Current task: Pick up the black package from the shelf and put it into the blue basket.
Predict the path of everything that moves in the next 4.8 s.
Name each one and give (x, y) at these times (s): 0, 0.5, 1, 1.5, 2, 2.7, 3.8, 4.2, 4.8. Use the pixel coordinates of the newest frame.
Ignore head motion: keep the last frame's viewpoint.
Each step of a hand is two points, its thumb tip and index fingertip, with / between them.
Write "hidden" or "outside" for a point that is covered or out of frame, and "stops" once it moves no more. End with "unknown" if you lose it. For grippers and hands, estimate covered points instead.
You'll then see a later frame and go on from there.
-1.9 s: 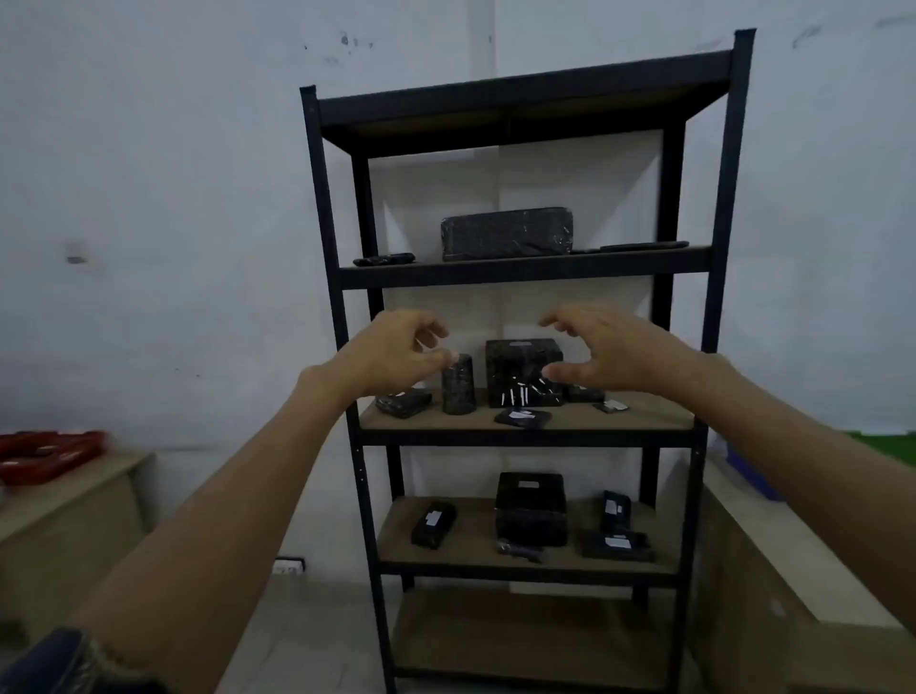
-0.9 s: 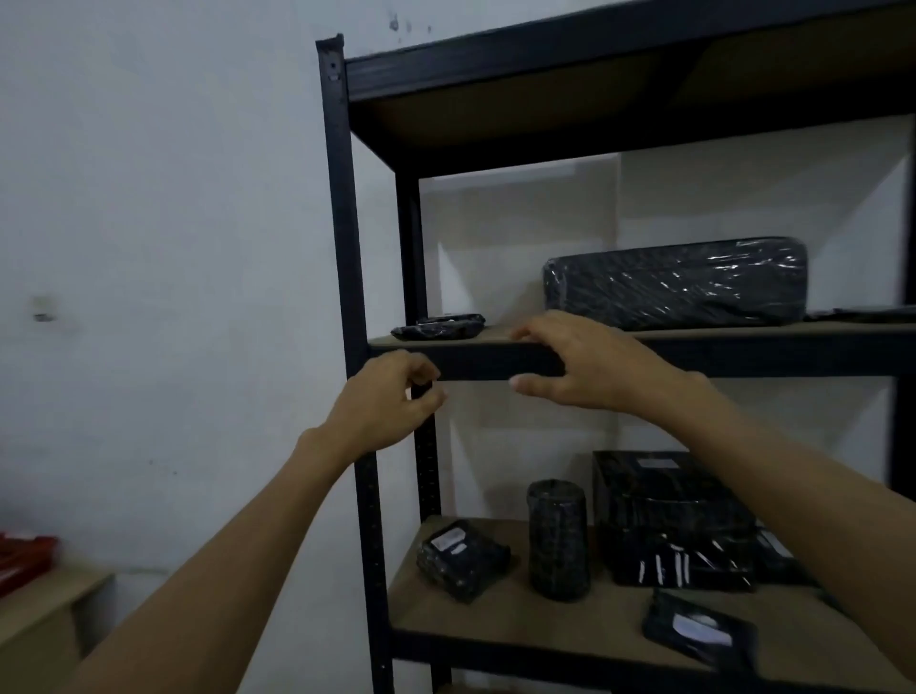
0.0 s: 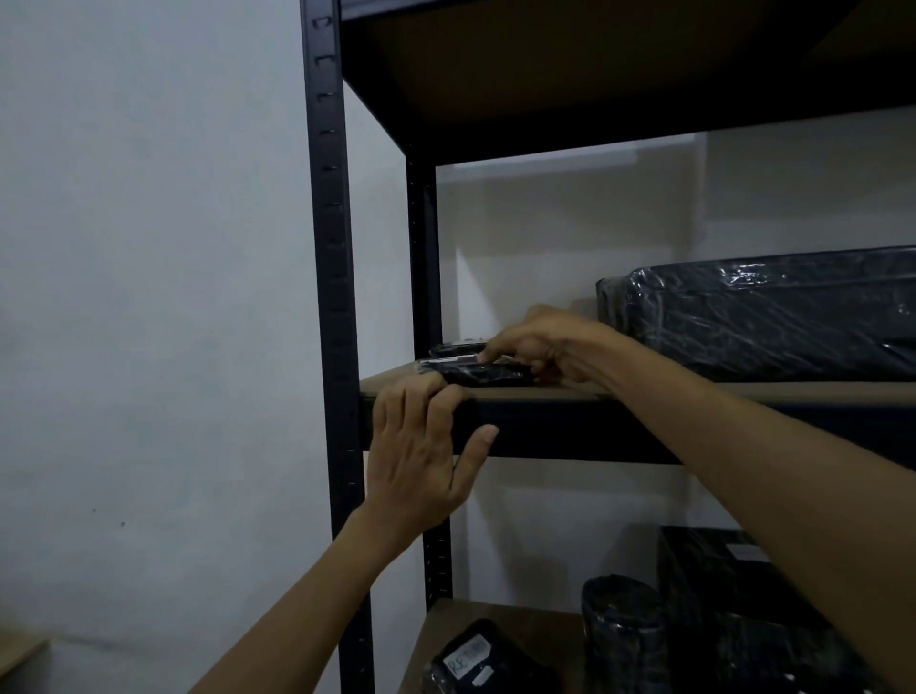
small square black package with RETURN label: (479, 372) (455, 328) (450, 314) (535, 323) (663, 347) hidden hidden hidden hidden
left hand: (487, 421)/(460, 390) (487, 422)/(463, 389) (488, 423)/(462, 392) (492, 424)/(462, 386) (509, 536)/(490, 446) unknown
right hand: (474, 358)/(511, 353) (465, 343)/(480, 331) (478, 313)/(476, 271) (542, 355)/(538, 313) (634, 383)/(624, 317) unknown

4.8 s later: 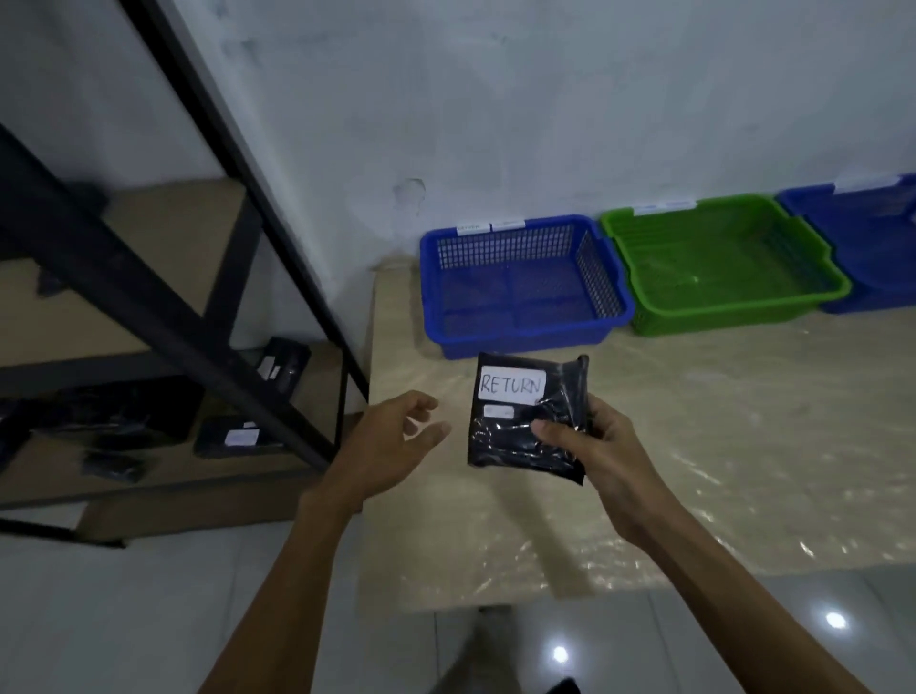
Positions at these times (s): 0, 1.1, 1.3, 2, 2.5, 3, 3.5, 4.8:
small square black package with RETURN label: (528, 416) (467, 284) (466, 287) (464, 289) (464, 277) (466, 289) (466, 289) hidden
left hand: (447, 424)/(438, 409) (438, 290)/(417, 254) (436, 292)/(416, 256) (436, 293)/(417, 254) (437, 295)/(417, 258) (420, 343)/(405, 323) outside unknown
right hand: (533, 427)/(533, 393) (465, 282)/(469, 281) (468, 292)/(488, 265) (460, 299)/(464, 273) (465, 296)/(468, 267) (473, 341)/(473, 324) outside/(37, 602) unknown

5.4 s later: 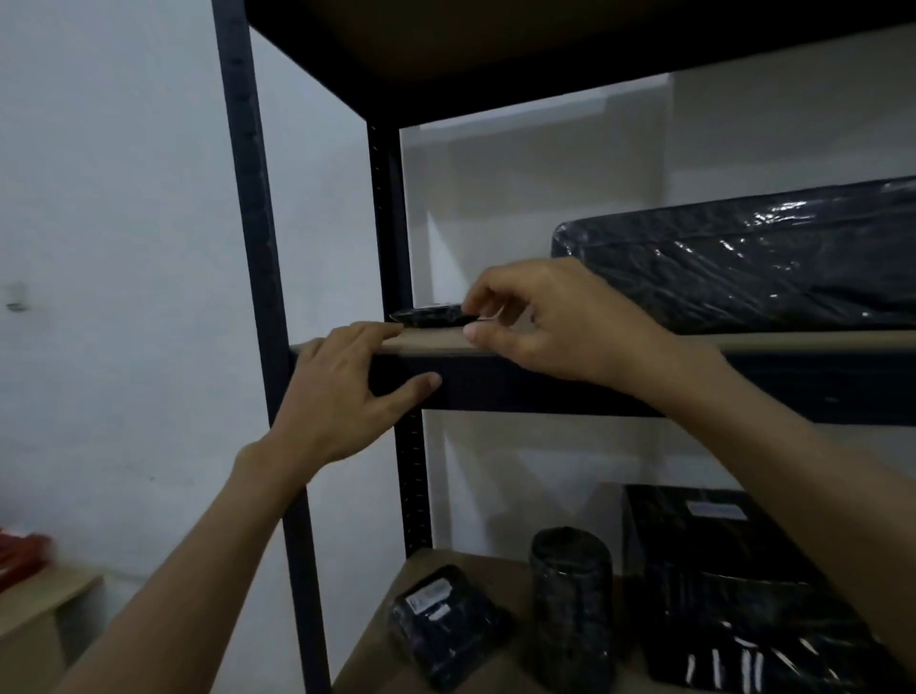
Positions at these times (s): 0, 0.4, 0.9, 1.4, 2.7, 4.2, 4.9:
puffy black package with RETURN label: (434, 315) (434, 315) (425, 314) (416, 314) (431, 264) (441, 290) (565, 672)
left hand: (439, 375)/(407, 329) (420, 372)/(392, 352) (419, 370)/(386, 356) (420, 370)/(386, 354) (418, 371)/(391, 354) (407, 384)/(377, 331) outside
right hand: (460, 329)/(460, 312) (419, 322)/(420, 295) (402, 310)/(434, 335) (386, 328)/(402, 314) (438, 292)/(448, 251) (442, 296)/(447, 276) outside

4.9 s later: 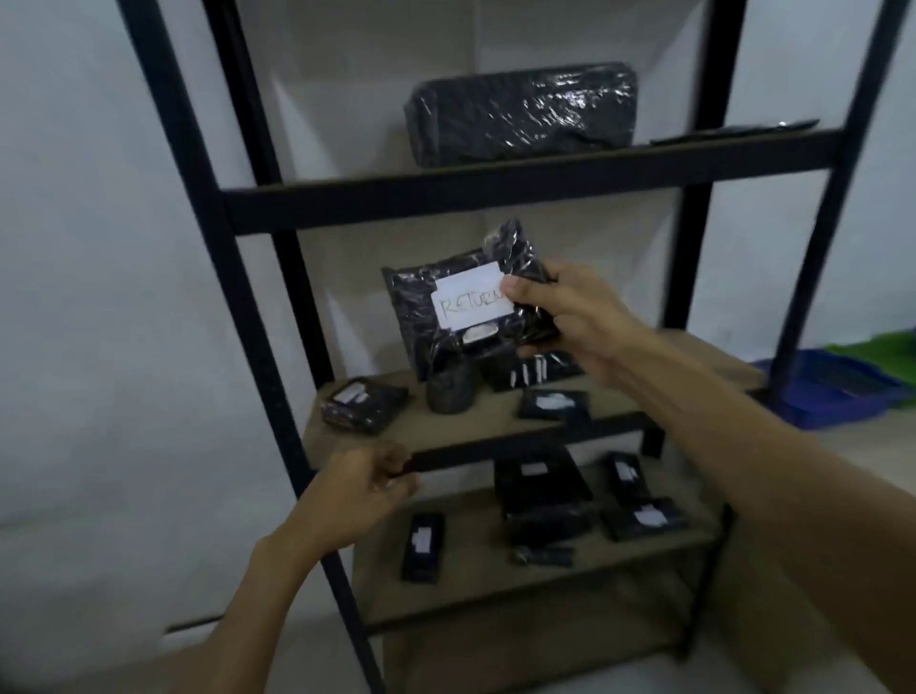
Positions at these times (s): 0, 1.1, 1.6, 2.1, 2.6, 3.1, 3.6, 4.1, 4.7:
puffy black package with RETURN label: (469, 303) outside outside outside outside (831, 374) (800, 408) (792, 416) (796, 408)
left hand: (420, 475)/(412, 462) outside outside outside (863, 393)/(841, 394) (793, 377)/(772, 372) (773, 391)/(751, 372) stops
right hand: (499, 285)/(495, 287) outside outside outside outside (839, 364)/(834, 371) (806, 398)/(802, 403) (799, 407)/(797, 415) (800, 412)/(783, 398)

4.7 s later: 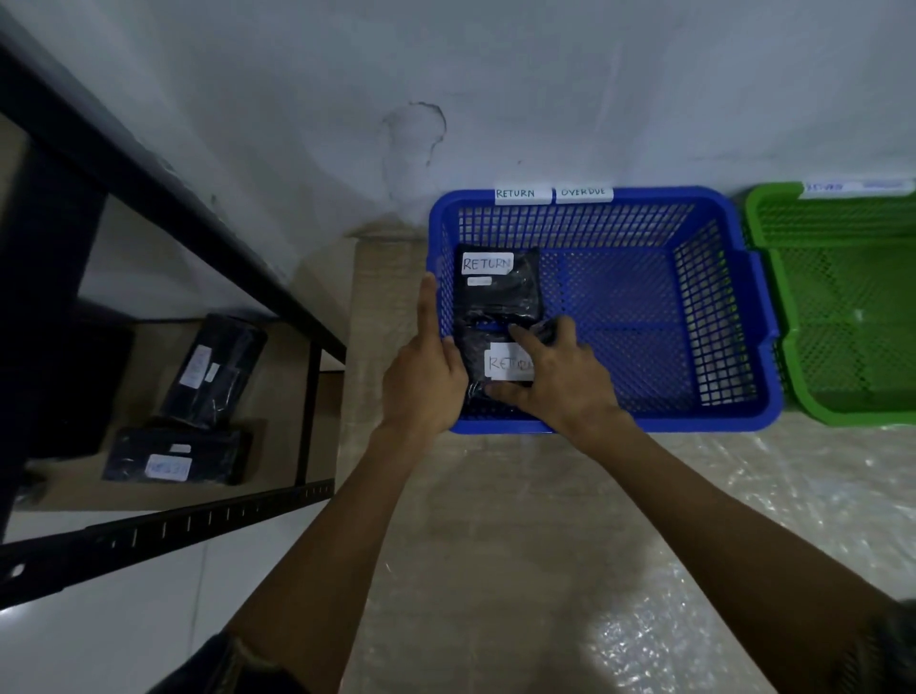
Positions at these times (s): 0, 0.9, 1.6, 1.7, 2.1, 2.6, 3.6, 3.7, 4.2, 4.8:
left hand: (446, 335)/(422, 270) (461, 409)/(450, 357) unknown
right hand: (489, 388)/(517, 326) (526, 460)/(538, 418) unknown

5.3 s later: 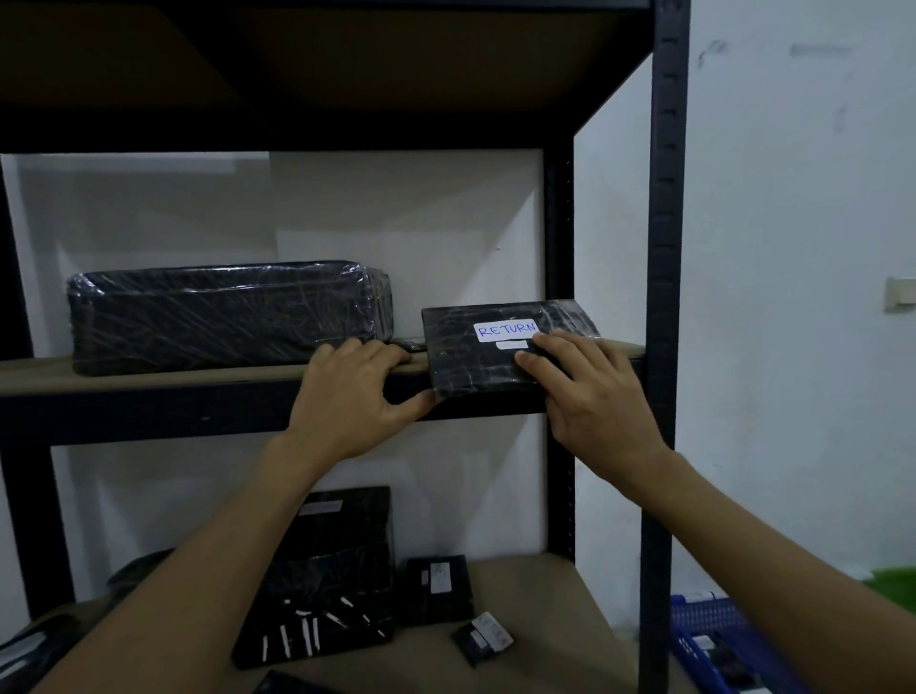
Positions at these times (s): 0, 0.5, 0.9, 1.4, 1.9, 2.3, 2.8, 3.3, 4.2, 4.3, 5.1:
flat wide black package with RETURN label: (511, 345) (530, 378) (652, 559) outside outside outside outside (874, 669) (766, 652) (768, 656) (767, 641)
left hand: (439, 387)/(405, 367) (438, 409)/(405, 366) outside/(511, 675) outside outside outside outside outside outside stops
right hand: (551, 374)/(526, 351) (589, 402)/(570, 388) (850, 631)/(775, 593) unknown

